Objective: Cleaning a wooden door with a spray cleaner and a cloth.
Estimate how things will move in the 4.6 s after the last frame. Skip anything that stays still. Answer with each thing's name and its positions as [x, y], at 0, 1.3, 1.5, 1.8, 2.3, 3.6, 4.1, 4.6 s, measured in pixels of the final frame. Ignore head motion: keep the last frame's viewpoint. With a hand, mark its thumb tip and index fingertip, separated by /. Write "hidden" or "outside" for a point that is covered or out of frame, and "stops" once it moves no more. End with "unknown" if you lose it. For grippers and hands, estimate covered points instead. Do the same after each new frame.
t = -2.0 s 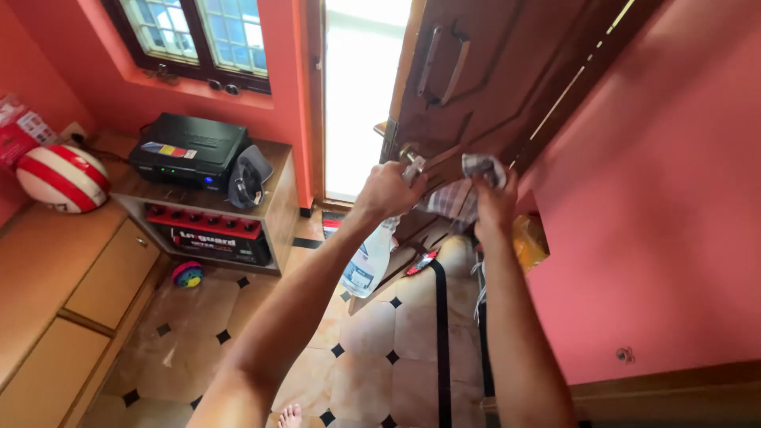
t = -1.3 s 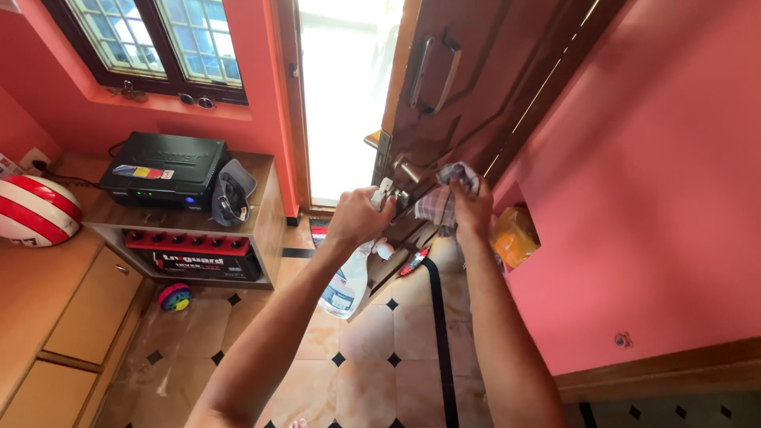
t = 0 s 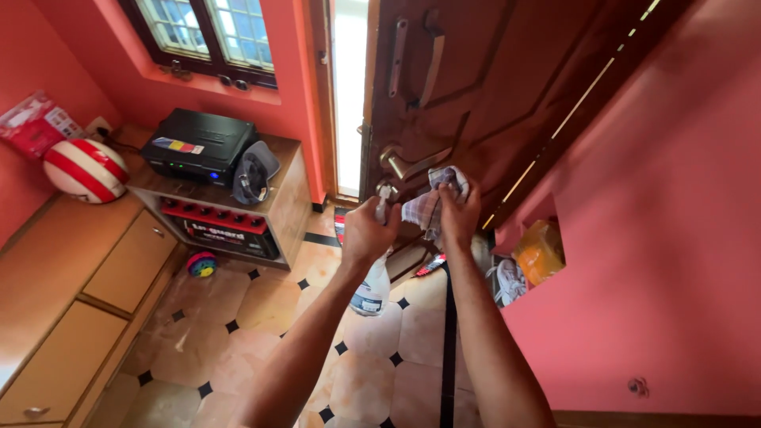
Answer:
clear spray bottle: [372, 276] [348, 270] [338, 264] [323, 262] [309, 266] [320, 267] [348, 256] [364, 251]
checked cloth: [433, 199] [410, 183] [407, 182] [406, 148] [401, 147] [385, 218] [429, 186] [431, 177]
brown wooden door: [466, 107] [462, 101] [460, 97] [454, 95] [454, 98] [467, 98] stops
left hand: [398, 205]/[387, 208] [379, 197]/[370, 205] [369, 192]/[357, 194] [356, 191]/[348, 192] [342, 191]/[333, 198] [352, 193]/[342, 202] [395, 186]/[387, 182] [407, 179]/[400, 176]
right hand: [443, 184]/[458, 175] [422, 170]/[433, 148] [417, 168]/[424, 150] [409, 157]/[405, 134] [408, 164]/[397, 140] [391, 206]/[407, 194] [447, 171]/[457, 166] [442, 163]/[452, 154]

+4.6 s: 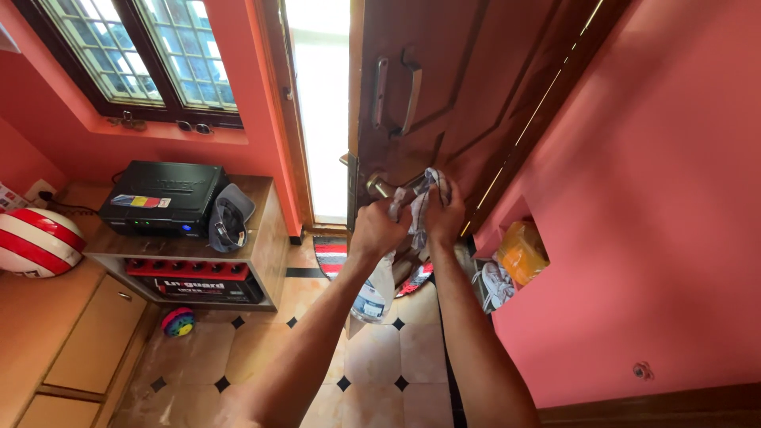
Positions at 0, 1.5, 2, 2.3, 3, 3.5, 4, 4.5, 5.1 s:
clear spray bottle: [377, 285] [388, 215] [375, 249] [374, 248] [396, 228] [388, 273] [379, 260] [376, 267] [379, 210]
checked cloth: [426, 200] [439, 146] [432, 131] [428, 84] [439, 154] [437, 171] [392, 97] [403, 69] [438, 106]
brown wooden door: [449, 125] [449, 125] [449, 125] [478, 86] [474, 97] [474, 97] [471, 96] [480, 96] [483, 86]
left hand: [409, 208]/[400, 205] [423, 104]/[411, 114] [397, 150]/[391, 159] [398, 146]/[386, 155] [410, 121]/[390, 125] [400, 174]/[382, 180] [391, 152]/[374, 166] [387, 165]/[371, 179] [408, 80]/[390, 98]
right hand: [435, 185]/[441, 175] [450, 127]/[465, 106] [442, 110]/[456, 90] [433, 72]/[446, 45] [446, 141]/[457, 121] [440, 153]/[450, 132] [397, 120]/[386, 95] [408, 85]/[398, 60] [447, 86]/[450, 66]

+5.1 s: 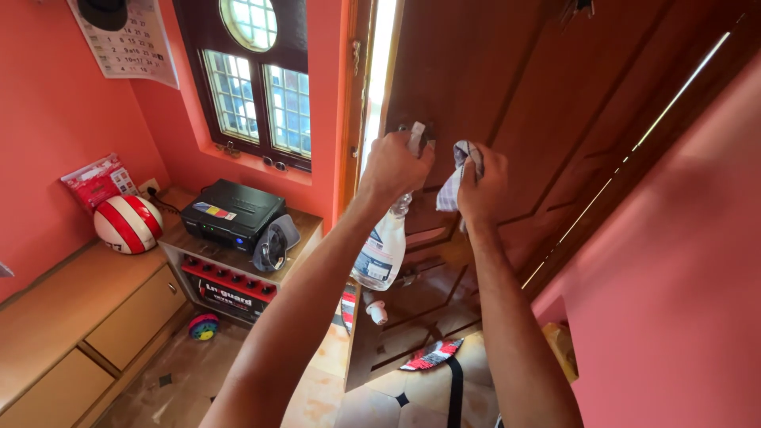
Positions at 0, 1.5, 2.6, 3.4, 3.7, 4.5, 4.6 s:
clear spray bottle: [383, 245] [356, 270] [365, 267] [351, 262] [353, 263] [358, 270] [358, 270]
checked cloth: [458, 174] [434, 130] [420, 143] [385, 212] [400, 153] [406, 212] [417, 195]
left hand: [431, 145]/[416, 156] [399, 186]/[387, 192] [398, 181]/[386, 189] [381, 174]/[370, 187] [382, 177]/[372, 188] [392, 186]/[383, 198] [393, 187]/[382, 198]
right hand: [469, 160]/[474, 144] [437, 137]/[438, 109] [427, 145]/[435, 111] [387, 199]/[389, 176] [412, 144]/[416, 114] [417, 212]/[420, 187] [439, 190]/[444, 163]

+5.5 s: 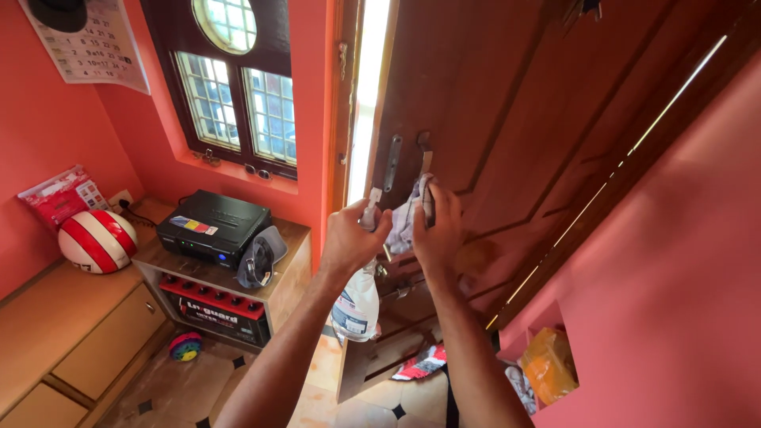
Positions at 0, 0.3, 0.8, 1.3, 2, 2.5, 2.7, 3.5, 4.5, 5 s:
checked cloth: [410, 214] [419, 176] [405, 230] [411, 242] [439, 172] [417, 200] [429, 196] [420, 185] [431, 180] [427, 214]
brown wooden door: [487, 181] [489, 183] [488, 183] [486, 181] [493, 181] [494, 180] [494, 181] [498, 167] [495, 183] [493, 179]
left hand: [390, 212]/[377, 223] [391, 213]/[379, 224] [387, 216]/[376, 228] [376, 217]/[366, 228] [373, 220]/[362, 229] [376, 217]/[368, 224] [391, 215]/[379, 220] [404, 200]/[389, 208] [386, 216]/[376, 226] [383, 221]/[373, 230]
right hand: [421, 199]/[432, 179] [423, 151]/[429, 131] [424, 209]/[425, 202] [437, 221]/[438, 208] [449, 166]/[466, 140] [413, 206]/[421, 189] [440, 179]/[460, 160] [417, 193]/[428, 173] [427, 165]/[448, 147] [430, 196]/[458, 184]

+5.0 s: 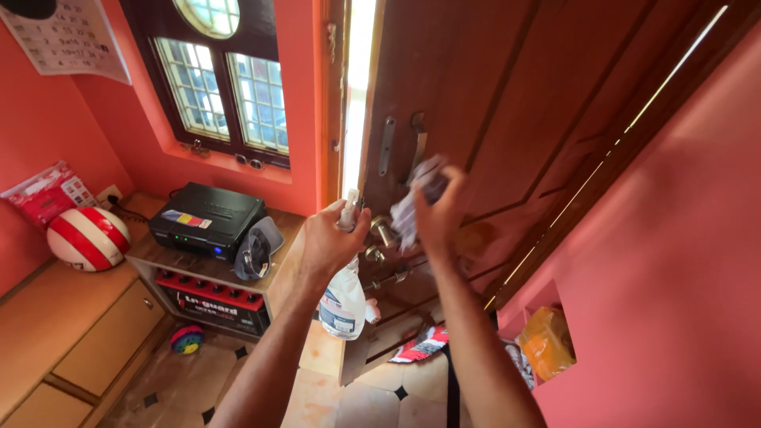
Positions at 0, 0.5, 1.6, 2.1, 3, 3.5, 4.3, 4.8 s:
clear spray bottle: [344, 300] [341, 307] [340, 310] [336, 312] [342, 313] [351, 312] [330, 341] [358, 313]
checked cloth: [415, 202] [405, 218] [420, 185] [398, 224] [416, 210] [415, 263] [426, 269] [406, 174]
left hand: [368, 210]/[358, 220] [368, 219]/[359, 228] [366, 224]/[357, 233] [363, 225]/[352, 238] [368, 226]/[358, 238] [399, 232]/[381, 233] [369, 267]/[359, 266] [388, 233]/[378, 242]
right hand: [418, 183]/[446, 169] [406, 207]/[427, 191] [430, 166]/[437, 143] [417, 197]/[412, 190] [447, 193]/[442, 183] [443, 220]/[408, 208] [432, 259]/[455, 250] [409, 197]/[413, 160]

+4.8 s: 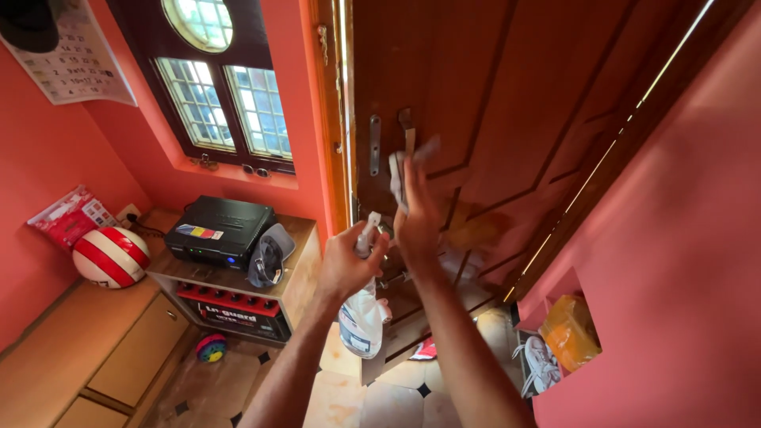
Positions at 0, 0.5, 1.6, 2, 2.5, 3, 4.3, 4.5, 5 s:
clear spray bottle: [361, 317] [366, 291] [358, 299] [355, 296] [354, 299] [352, 302] [348, 316] stops
checked cloth: [403, 174] [404, 145] [402, 197] [404, 182] [404, 177] [406, 160] [403, 211] [409, 183] [403, 209]
brown wooden door: [468, 159] [470, 159] [474, 153] [474, 148] [485, 138] [484, 141] [472, 147] stops
left hand: [387, 235]/[379, 244] [392, 206]/[382, 217] [383, 216]/[375, 223] [376, 212]/[368, 222] [374, 213]/[367, 221] [371, 215]/[366, 220] [370, 227]/[364, 236] stops
right hand: [408, 197]/[409, 159] [415, 180]/[409, 134] [401, 199]/[414, 170] [408, 187]/[411, 166] [407, 176]/[410, 154] [409, 166]/[413, 137] [404, 212]/[407, 187] [414, 175]/[419, 148] [405, 209]/[407, 185]

